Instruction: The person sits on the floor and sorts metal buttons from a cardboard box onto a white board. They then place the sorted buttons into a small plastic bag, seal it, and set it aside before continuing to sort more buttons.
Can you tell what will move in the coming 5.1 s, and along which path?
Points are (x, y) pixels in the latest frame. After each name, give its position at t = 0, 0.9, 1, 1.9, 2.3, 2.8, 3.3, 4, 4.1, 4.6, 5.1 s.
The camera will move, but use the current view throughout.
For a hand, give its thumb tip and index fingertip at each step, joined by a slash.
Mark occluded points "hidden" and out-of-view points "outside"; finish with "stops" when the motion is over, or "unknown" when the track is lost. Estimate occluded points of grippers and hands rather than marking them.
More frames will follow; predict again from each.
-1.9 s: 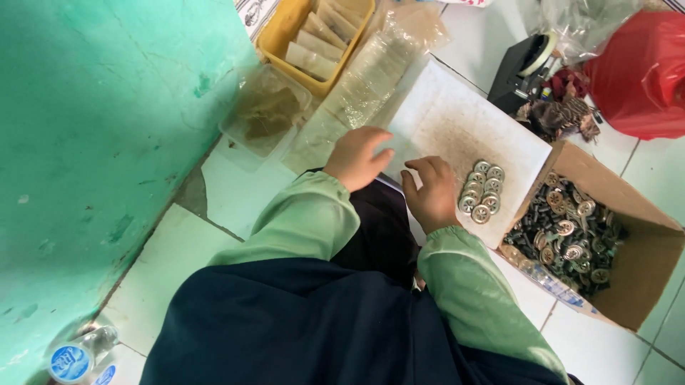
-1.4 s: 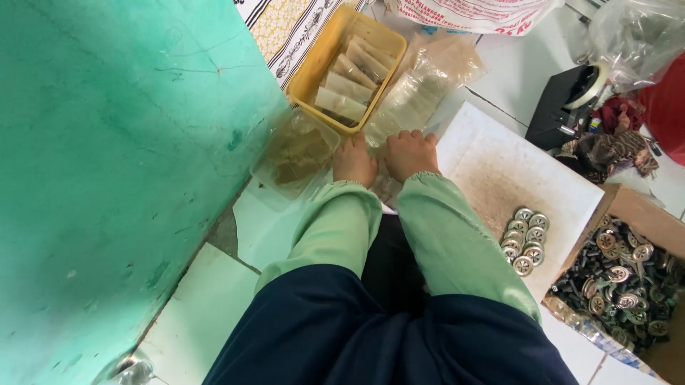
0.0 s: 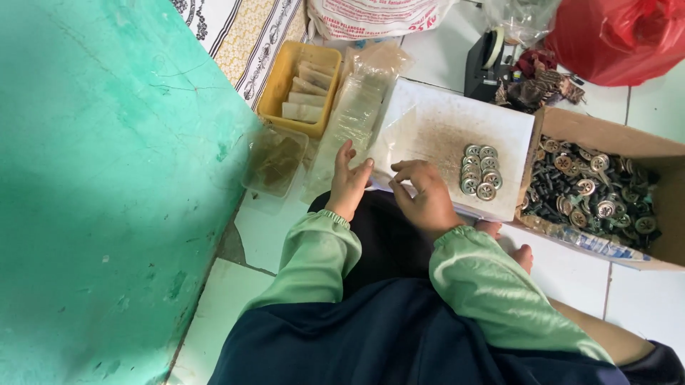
small clear plastic bag: (392, 144) (475, 258) (480, 251) (522, 254) (527, 265) (484, 230) (453, 149) (453, 196) (455, 198) (466, 147) (459, 146)
round metal button: (486, 191) (486, 191) (486, 191) (486, 191) (486, 191) (486, 191) (467, 187) (476, 181) (462, 188) hidden hidden
round metal button: (491, 180) (491, 180) (491, 180) (491, 180) (491, 180) (491, 180) (491, 180) (491, 180) (491, 180) (491, 180) (470, 181)
left hand: (371, 160)/(349, 143) (449, 251)/(476, 215) (454, 255)/(478, 222) (495, 241)/(506, 214) (541, 242)/(536, 235) (458, 206)/(483, 202) (407, 163)/(434, 152) (431, 189)/(453, 177) (436, 189)/(459, 178) (433, 148)/(470, 125) (433, 153)/(461, 127)
right hand: (391, 182)/(395, 183) (521, 230)/(509, 239) (521, 231)/(524, 236) (566, 240)/(572, 244) (546, 255)/(542, 258) (498, 238)/(510, 224) (474, 187)/(479, 182) (490, 185)/(503, 174) (473, 186)/(477, 181) (480, 181)/(484, 173) (478, 185)/(480, 180)

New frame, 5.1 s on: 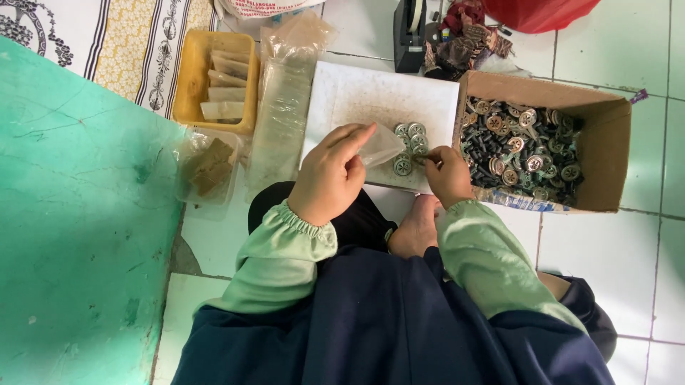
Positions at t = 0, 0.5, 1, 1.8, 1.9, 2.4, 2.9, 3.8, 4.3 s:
round metal button: hidden hidden hidden (392, 163) (392, 163) (401, 162) (403, 143) hidden hidden
round metal button: hidden hidden hidden hidden hidden (422, 143) (423, 146) (425, 151) (393, 136)
left hand: (354, 156)/(376, 125) (359, 152)/(378, 116) (355, 153)/(373, 121) (350, 148)/(368, 113) (351, 148)/(375, 115) (351, 152)/(366, 118) (349, 154)/(365, 121) (353, 161)/(371, 126) (357, 162)/(378, 128)
right hand: (429, 161)/(430, 156) (423, 125)/(422, 116) (397, 168)/(417, 162) (407, 122)/(410, 114) (423, 129)/(420, 125) (397, 166)/(416, 160) (419, 143)/(425, 142) (423, 160)/(439, 153) (406, 140)/(414, 131)

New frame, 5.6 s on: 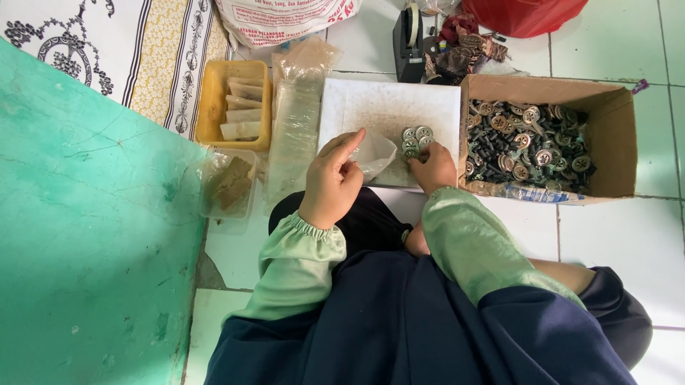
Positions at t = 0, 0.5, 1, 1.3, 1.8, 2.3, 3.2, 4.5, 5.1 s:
small clear plastic bag: (375, 155) (380, 153) (392, 139) (388, 136) (377, 141) (376, 147) (381, 143) (392, 151) (396, 152)
round metal button: (411, 156) (386, 127) (401, 186) (407, 210) hidden hidden hidden hidden hidden
left hand: (354, 163)/(365, 128) (361, 150)/(372, 114) (368, 148)/(381, 114) (363, 144)/(374, 107) (354, 142)/(361, 116) (361, 154)/(365, 122) (362, 140)/(377, 109) (392, 128)/(380, 97) (379, 133)/(385, 125)
right hand: (410, 162)/(422, 155) (399, 130)/(406, 118) (459, 137)/(456, 136) (421, 166)/(421, 163) (395, 205)/(397, 207) (396, 207)/(393, 209) (400, 140)/(403, 140) (409, 141)/(409, 139) (414, 154)/(411, 154)

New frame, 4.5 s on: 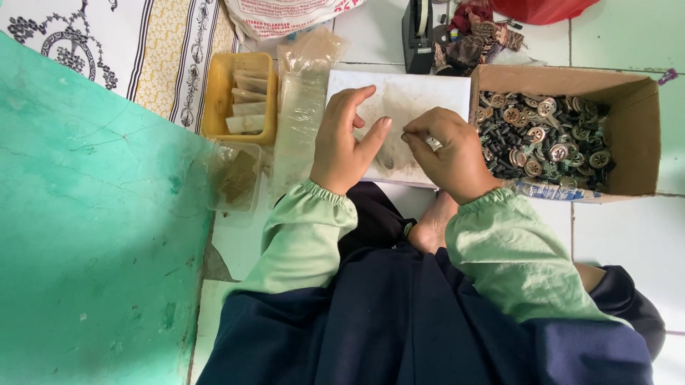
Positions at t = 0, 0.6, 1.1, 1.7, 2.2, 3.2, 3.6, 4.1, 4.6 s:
small clear plastic bag: (389, 142) (391, 143) (397, 182) (397, 124) (394, 131) (391, 139) (390, 140) (382, 143) (391, 129)
round metal button: (431, 125) (431, 125) (431, 125) (431, 125) (429, 128) (448, 144) (435, 126) (391, 131) hidden
left hand: (388, 118)/(375, 86) (374, 123)/(379, 116) (374, 172)/(386, 173) (368, 121)/(384, 110) (367, 132)/(382, 112) (366, 141)/(380, 118) (361, 142)/(380, 121) (363, 142)/(379, 116) (374, 118)/(380, 105)
right hand: (407, 132)/(406, 129) (409, 145)/(406, 144) (420, 190)/(419, 184) (433, 133)/(437, 126) (427, 138)/(434, 133) (439, 150)/(446, 135) (440, 139)/(442, 130) (396, 132)/(392, 120) (403, 142)/(408, 142)

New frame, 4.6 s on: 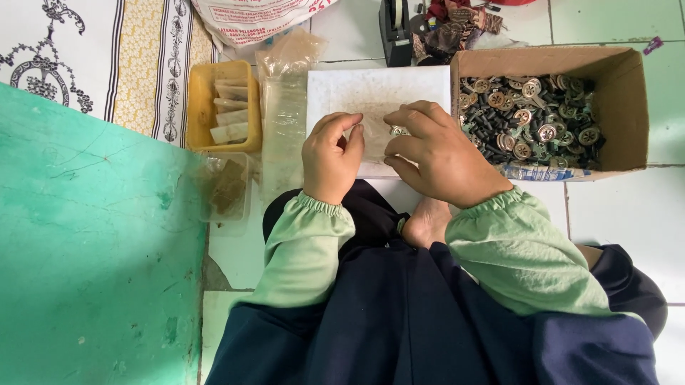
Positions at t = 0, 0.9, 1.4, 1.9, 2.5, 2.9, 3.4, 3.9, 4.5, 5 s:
small clear plastic bag: (375, 139) (378, 154) (379, 143) (366, 137) (366, 150) (365, 148) (361, 145) (367, 144) (361, 149) (358, 132)
round metal button: (398, 135) (398, 135) hidden hidden (403, 138) (414, 109) hidden hidden hidden hidden
round metal button: (411, 122) (411, 122) (411, 122) (411, 122) (411, 122) (411, 122) (411, 122) (414, 125) (378, 130) hidden
left hand: (357, 129)/(362, 115) (353, 152)/(370, 128) (355, 139)/(374, 115) (330, 124)/(354, 101) (333, 153)/(352, 131) (334, 150)/(350, 126) (332, 140)/(347, 116) (342, 158)/(355, 134) (334, 152)/(342, 128) (334, 119)/(345, 94)
right hand: (387, 152)/(392, 151) (435, 126)/(432, 118) (388, 148)/(387, 136) (384, 121)/(385, 125) (399, 140)/(417, 142) (420, 116)/(429, 112) (401, 108)/(399, 101) (415, 133)/(423, 116) (395, 128)/(386, 124) (377, 117)/(375, 116)

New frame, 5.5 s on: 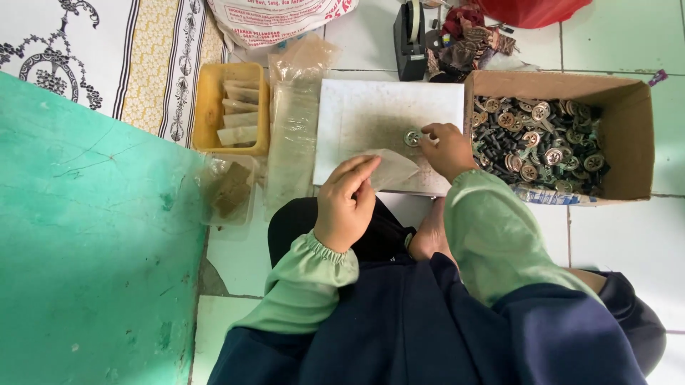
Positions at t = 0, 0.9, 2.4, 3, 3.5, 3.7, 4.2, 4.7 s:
small clear plastic bag: (394, 168) (366, 162) (416, 162) (407, 166) (404, 169) (405, 167) (409, 162) (412, 164)
round metal button: (413, 138) (371, 153) hidden hidden hidden hidden hidden hidden
left hand: (365, 177)/(381, 156) (345, 148)/(361, 133) (398, 204)/(397, 201) (403, 174)/(409, 152) (409, 190)/(406, 147) (409, 190)/(405, 146) (384, 213)/(395, 188) (380, 209)/(394, 194)
right hand: (423, 141)/(424, 132) (375, 146)/(372, 132) (446, 210)/(433, 206) (417, 169)/(418, 144) (409, 175)/(413, 145) (407, 172)/(412, 143) (442, 232)/(426, 190) (430, 210)/(422, 202)

